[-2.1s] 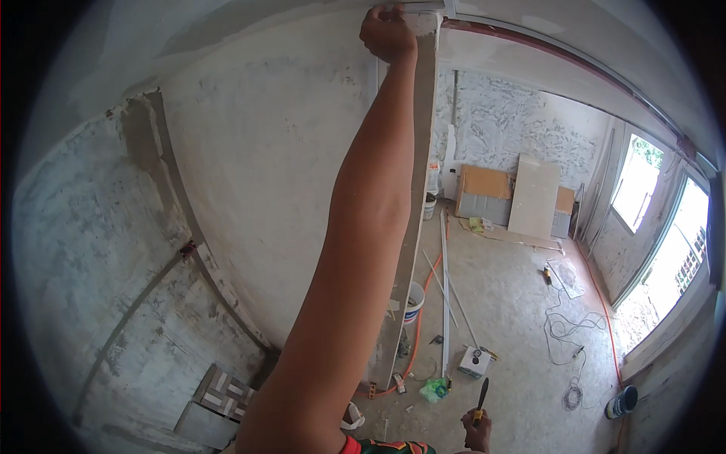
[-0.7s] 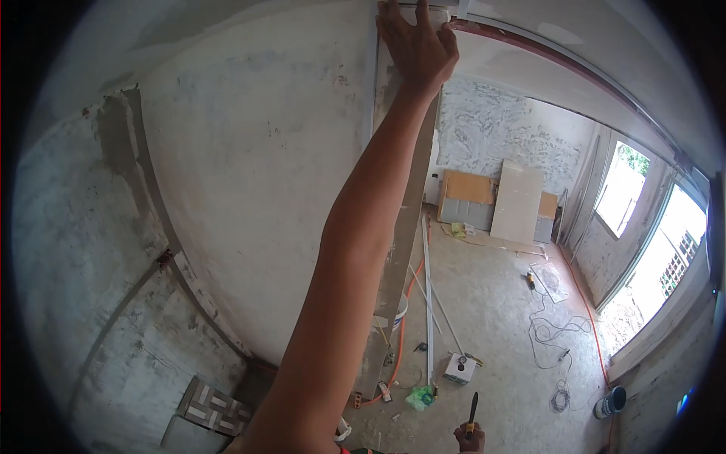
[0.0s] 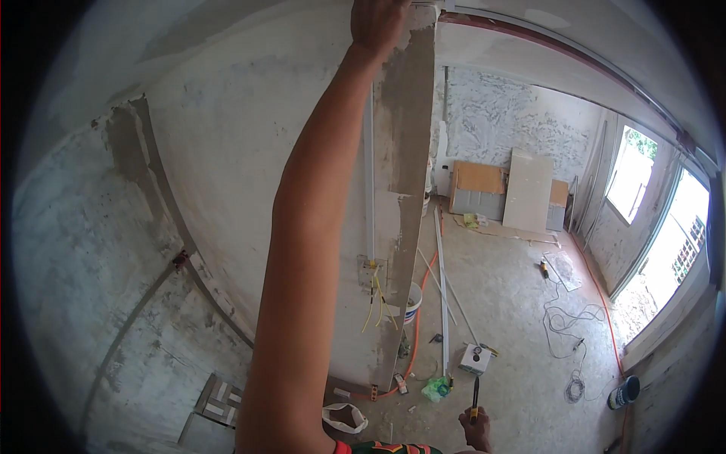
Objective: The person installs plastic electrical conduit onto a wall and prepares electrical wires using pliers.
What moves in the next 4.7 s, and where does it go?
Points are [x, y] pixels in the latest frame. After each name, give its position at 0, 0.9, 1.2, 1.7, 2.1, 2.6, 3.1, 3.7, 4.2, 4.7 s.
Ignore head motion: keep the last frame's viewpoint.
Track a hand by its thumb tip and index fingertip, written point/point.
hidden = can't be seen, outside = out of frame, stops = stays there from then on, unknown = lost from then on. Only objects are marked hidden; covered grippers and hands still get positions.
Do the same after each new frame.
yellow and black cutting pliers: [474, 411] [476, 424] [477, 426] [469, 431] [459, 424] [459, 413] [468, 417] [471, 412] stops
short white plastic conduit cover: hidden hidden hidden [412, 8] [427, 2] [429, 2] [432, 1] [437, 1] outside outside
left hand: [399, 9]/outside [397, 10]/outside [417, 6]/outside [435, 20]/outside [442, 33]/outside [445, 15]/outside [447, 10]/outside [449, 11]/[443, 1] [435, 19]/[437, 0] unknown
right hand: [461, 417]/[466, 416] [462, 430]/[467, 429] [463, 432]/[469, 432] [456, 435]/[462, 436] [450, 428]/[456, 432] [452, 414]/[456, 418] [459, 420]/[465, 425] [461, 416]/[466, 421] [465, 416]/[469, 422] unknown

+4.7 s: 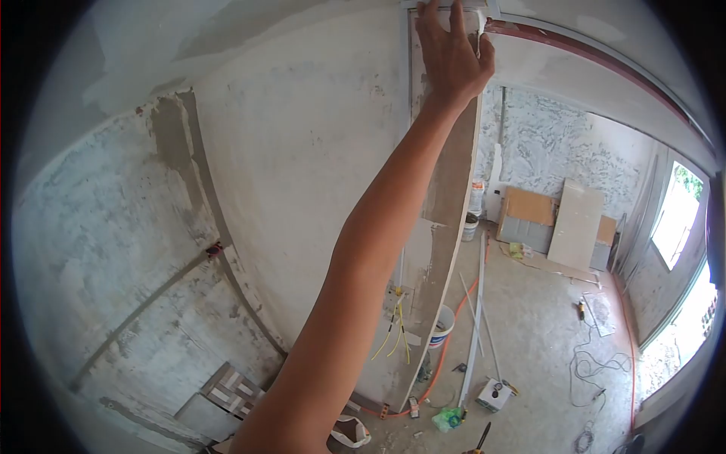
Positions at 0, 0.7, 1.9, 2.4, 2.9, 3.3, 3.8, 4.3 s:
yellow and black cutting pliers: outside outside outside [466, 441] outside outside outside outside
short white plastic conduit cover: [454, 2] [448, 1] [484, 153] [447, 425] [434, 424] [446, 436] [446, 442] [441, 440]

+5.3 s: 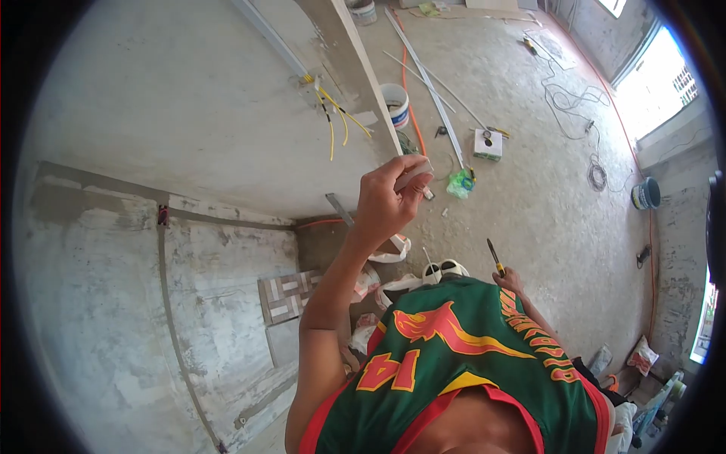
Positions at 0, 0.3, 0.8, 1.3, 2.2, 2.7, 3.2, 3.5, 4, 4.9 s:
yellow and black cutting pliers: [499, 266] [500, 267] [502, 250] [505, 206] hidden hidden hidden hidden hidden hidden
short white plastic conduit cover: [417, 175] [340, 54] hidden hidden hidden hidden hidden hidden hidden hidden
left hand: [429, 177]/[424, 159] [339, 84]/[351, 40] unknown
right hand: [493, 274]/[502, 276] [492, 275]/[500, 277] [498, 258]/[502, 261] unknown

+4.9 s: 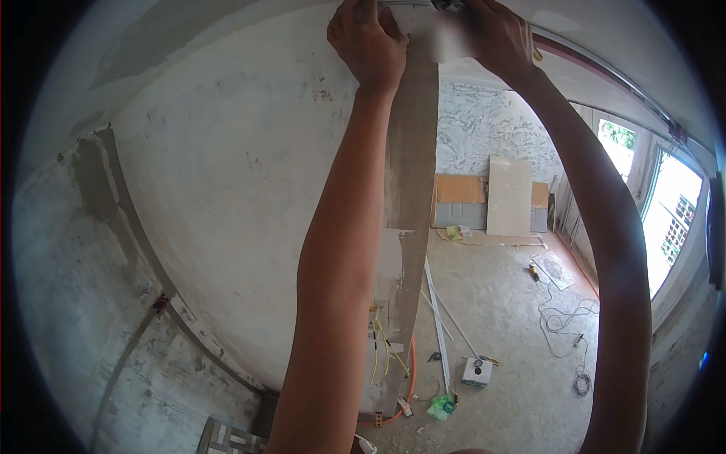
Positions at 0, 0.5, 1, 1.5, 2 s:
yellow and black cutting pliers: [482, 23] [457, 57] [448, 48] stops
right hand: [467, 17]/[462, 2] [445, 3]/[458, 19] outside/[449, 10] outside/[450, 3] [444, 0]/[452, 3]

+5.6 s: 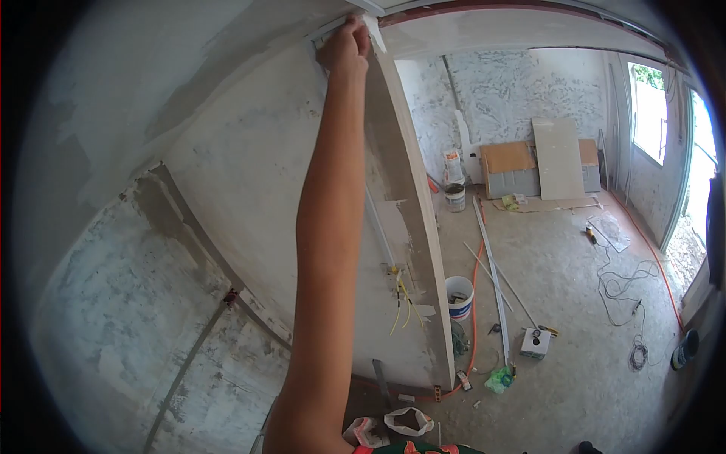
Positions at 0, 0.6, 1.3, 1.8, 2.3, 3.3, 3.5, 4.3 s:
yellow and black cutting pliers: hidden hidden hidden [538, 384] [451, 87] [397, 51] [401, 47] [413, 38]
short white plastic conduit cover: hidden hidden [331, 29] [337, 26] hidden [342, 19] stops

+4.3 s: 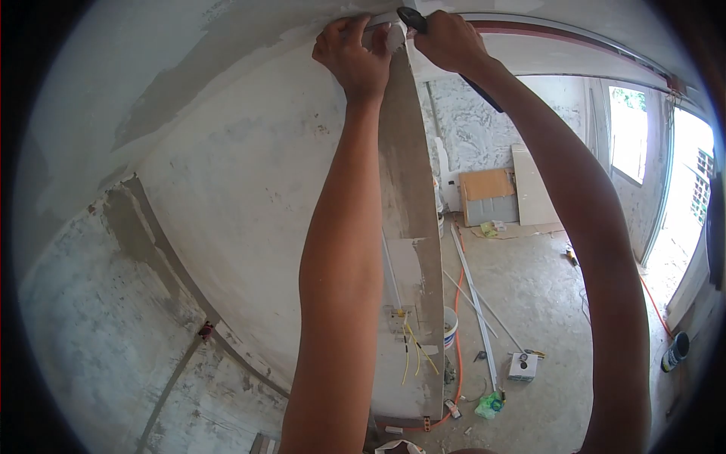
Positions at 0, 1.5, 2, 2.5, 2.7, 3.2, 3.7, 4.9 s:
yellow and black cutting pliers: [449, 54] [423, 41] [437, 44] [466, 54] [491, 72] [525, 188] [503, 140] [441, 42]
short white plastic conduit cover: [379, 19] [372, 20] [373, 20] [408, 29] [436, 80] [477, 175] [436, 145] [385, 28]
left hand: [387, 27]/[370, 18] [379, 33]/[363, 23] [377, 31]/[364, 24] [404, 36]/[399, 24] [432, 84]/[430, 77] [452, 195]/[467, 173] [401, 164]/[412, 143] [402, 50]/[366, 24]
right hand: [427, 42]/[434, 36] [411, 31]/[407, 17] [398, 18]/[412, 20] [431, 23]/[436, 19] [458, 76]/[470, 68] [506, 180]/[510, 167] [479, 140]/[478, 126] [406, 24]/[411, 14]

